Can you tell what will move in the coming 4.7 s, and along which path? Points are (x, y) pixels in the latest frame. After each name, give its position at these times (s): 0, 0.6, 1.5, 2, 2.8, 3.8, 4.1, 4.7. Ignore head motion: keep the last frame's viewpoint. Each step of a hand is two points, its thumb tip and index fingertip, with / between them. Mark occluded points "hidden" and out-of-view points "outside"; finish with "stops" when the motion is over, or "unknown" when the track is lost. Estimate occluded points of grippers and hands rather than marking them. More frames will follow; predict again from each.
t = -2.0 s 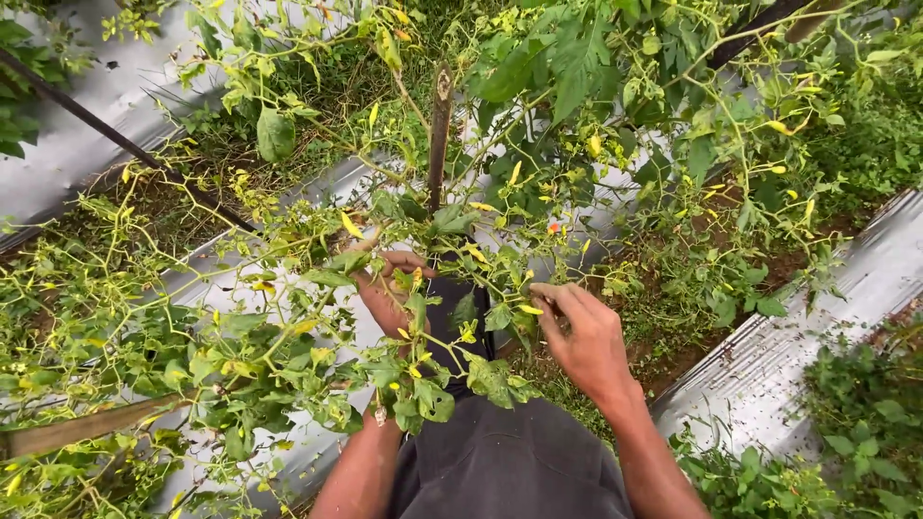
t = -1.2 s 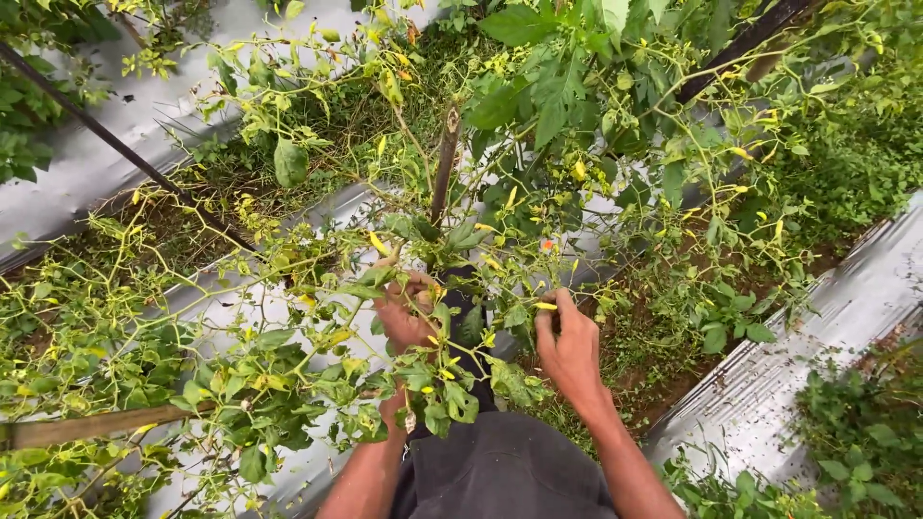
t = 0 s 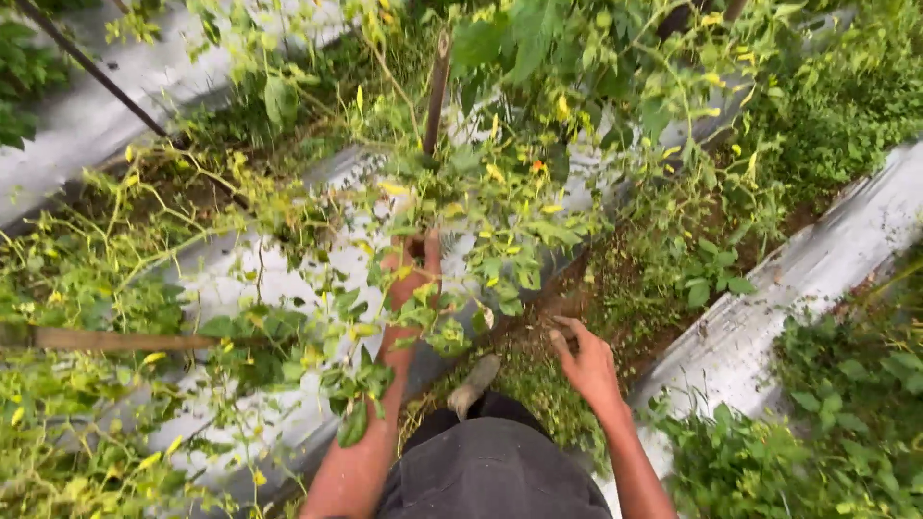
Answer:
chili plant with yellow peppers and one red pepper: (440, 223) (435, 236) (429, 234) (424, 232) (438, 227) (518, 199) stops
left hand: (432, 247)/(428, 267) (411, 247)/(410, 266) (449, 244)/(420, 230) (442, 245)/(413, 221) (473, 239)/(427, 198) (493, 227)/(477, 169) (494, 226)/(481, 175) (502, 231)/(487, 177)
right hand: (556, 333)/(557, 321) (540, 330)/(531, 321) (472, 261)/(456, 254) (472, 250)/(462, 234) (474, 253)/(474, 235) (565, 311)/(559, 309) (531, 324)/(533, 308) (543, 317)/(538, 311)

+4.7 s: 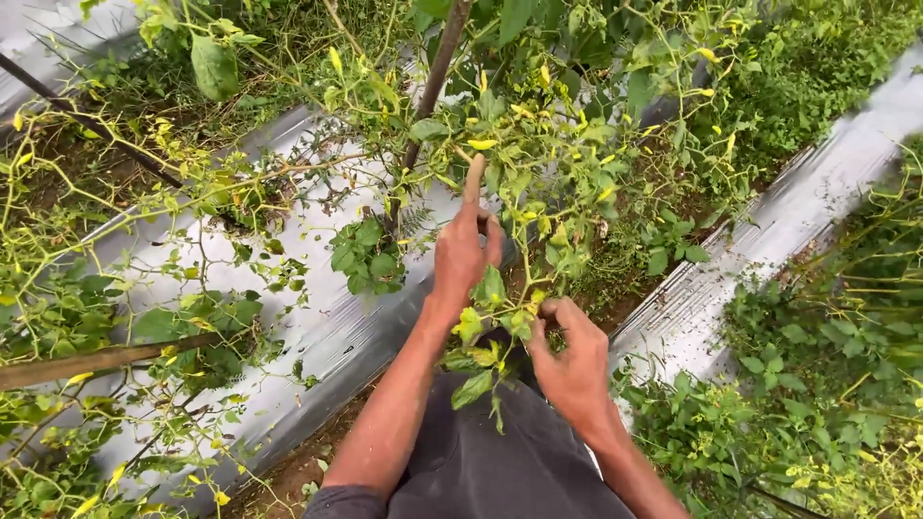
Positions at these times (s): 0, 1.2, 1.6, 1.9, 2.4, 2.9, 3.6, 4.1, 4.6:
chili plant with yellow peppers and one red pepper: (516, 199) (525, 184) (527, 184) (527, 186) (535, 190) (533, 198) (518, 205) (507, 214) (482, 230)
left hand: (490, 227)/(474, 168) (485, 200)/(469, 141) (494, 206)/(470, 137) (494, 207)/(471, 142) (497, 211)/(471, 144) (491, 220)/(472, 159) (478, 229)/(468, 167) (480, 239)/(466, 191) (457, 266)/(454, 202)
right hand: (538, 325)/(534, 318) (566, 348)/(577, 351) (564, 326)/(568, 317) (553, 323)/(557, 316) (572, 330)/(562, 335) (593, 330)/(594, 333) (571, 316)/(567, 305) (532, 298)/(540, 269) (487, 311)/(514, 269)

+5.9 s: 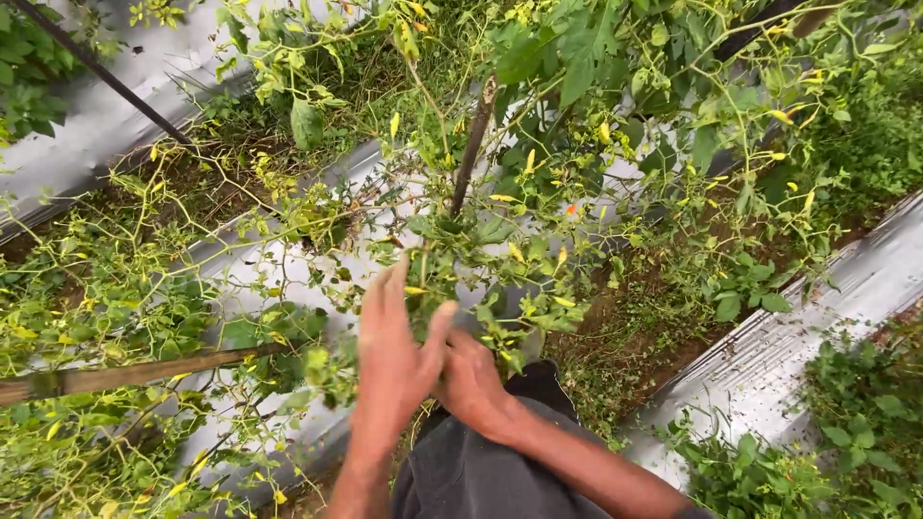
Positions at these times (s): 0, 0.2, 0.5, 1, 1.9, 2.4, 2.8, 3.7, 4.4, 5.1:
left hand: (452, 305)/(402, 256) (473, 290)/(407, 251) (434, 283)/(397, 248) (424, 280)/(405, 244) (443, 285)/(417, 243) (439, 281)/(415, 241) (439, 283)/(416, 244) (435, 286)/(412, 246) stops
right hand: (436, 363)/(440, 364) (431, 380)/(431, 357) (471, 379)/(456, 362) (483, 295)/(478, 283) (477, 297)/(469, 278) (500, 264)/(485, 266) (487, 274)/(480, 280) (503, 276)/(504, 272) (513, 284)/(517, 287) (504, 282)/(501, 294)

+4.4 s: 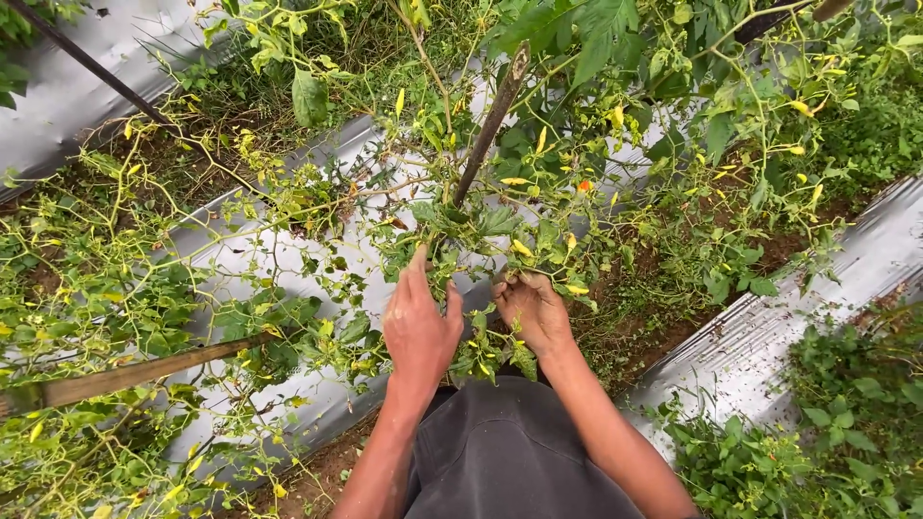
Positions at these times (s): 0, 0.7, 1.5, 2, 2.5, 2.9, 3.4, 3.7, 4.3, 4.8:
chili plant with yellow peppers and one red pepper: (473, 252) (469, 261) (462, 271) (460, 270) (468, 266) (478, 263) (495, 255) (500, 254) (493, 256) (492, 253)
right hand: (522, 279)/(526, 282) (513, 278)/(510, 290) (500, 291)/(497, 282) (508, 302)/(520, 305) (532, 320)/(531, 312) (564, 296)/(559, 285) (569, 306)/(565, 294) (578, 299)/(562, 292) (563, 299)/(550, 299) (606, 238)/(600, 228)

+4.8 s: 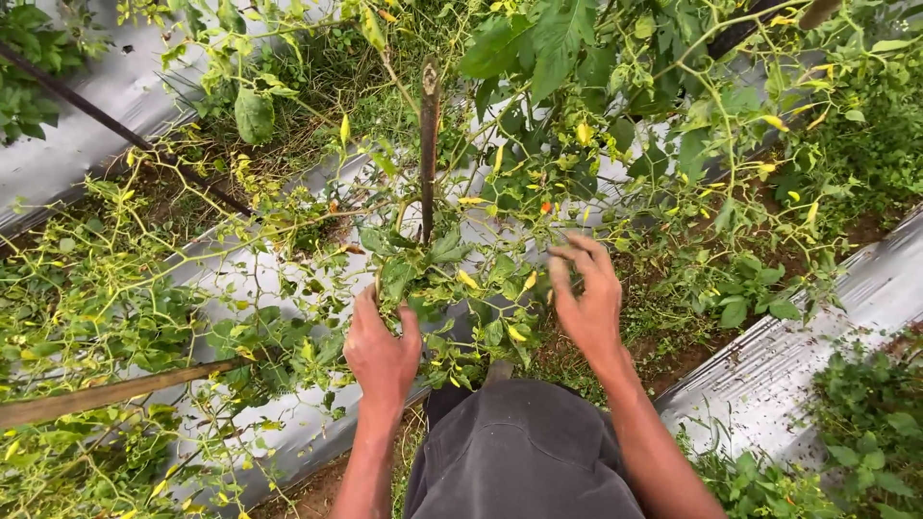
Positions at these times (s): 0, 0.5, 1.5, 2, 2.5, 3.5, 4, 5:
chili plant with yellow peppers and one red pepper: (436, 277) (411, 291) (380, 282) (349, 287) stops
leafy chili plant with yellow peppers: (632, 123) (632, 123) (626, 121) (616, 130) (620, 140) (612, 123) (614, 138) (586, 145)
left hand: (399, 309)/(377, 288) (398, 284)/(338, 250) (515, 165)/(509, 168) (504, 211)/(507, 208) (510, 220)/(514, 220) (508, 216)/(512, 213) (533, 173)/(528, 140) (488, 181)/(473, 163)
right hand: (557, 261)/(553, 250) (438, 330)/(447, 280) (438, 374)/(423, 327) (530, 267)/(522, 261) (542, 233)/(538, 226) (521, 238)/(524, 229) (501, 260)/(501, 254) (616, 159)/(620, 154)

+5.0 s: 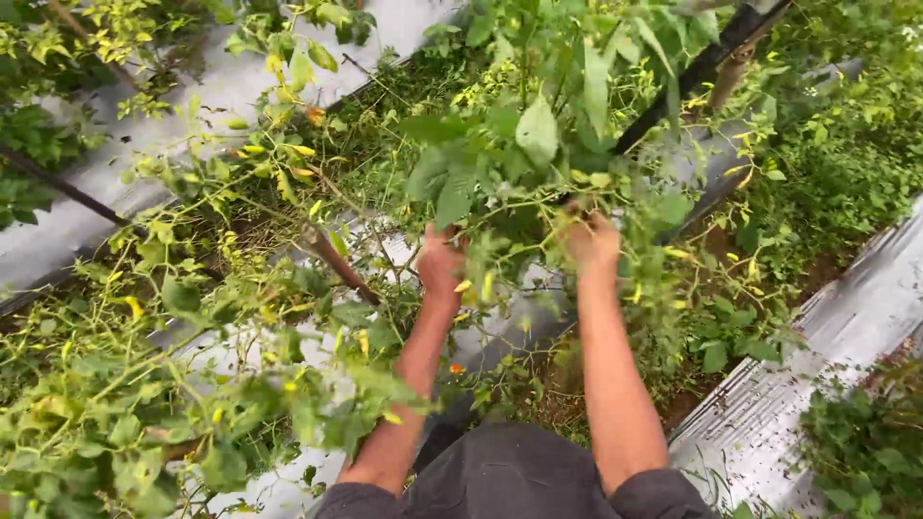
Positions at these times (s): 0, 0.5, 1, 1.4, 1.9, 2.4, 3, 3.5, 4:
leafy chili plant with yellow peppers: (541, 209) (555, 223) (578, 213) (551, 206) (552, 260) (542, 282) (554, 305) stops
left hand: (455, 245)/(441, 229) (471, 239)/(468, 245) (474, 227)/(463, 215) (476, 257)/(474, 250) (481, 309)/(481, 303) (460, 318)/(454, 322) (459, 325)/(461, 327) (461, 322)/(463, 322) (490, 359)/(477, 326)
right hand: (566, 219)/(571, 215) (625, 248)/(616, 241) (701, 220)/(693, 210) (765, 230)/(760, 219) (561, 286)/(544, 291) (627, 325)/(575, 308) (713, 349)/(647, 297) (634, 379)/(623, 355) (517, 378)/(507, 356)

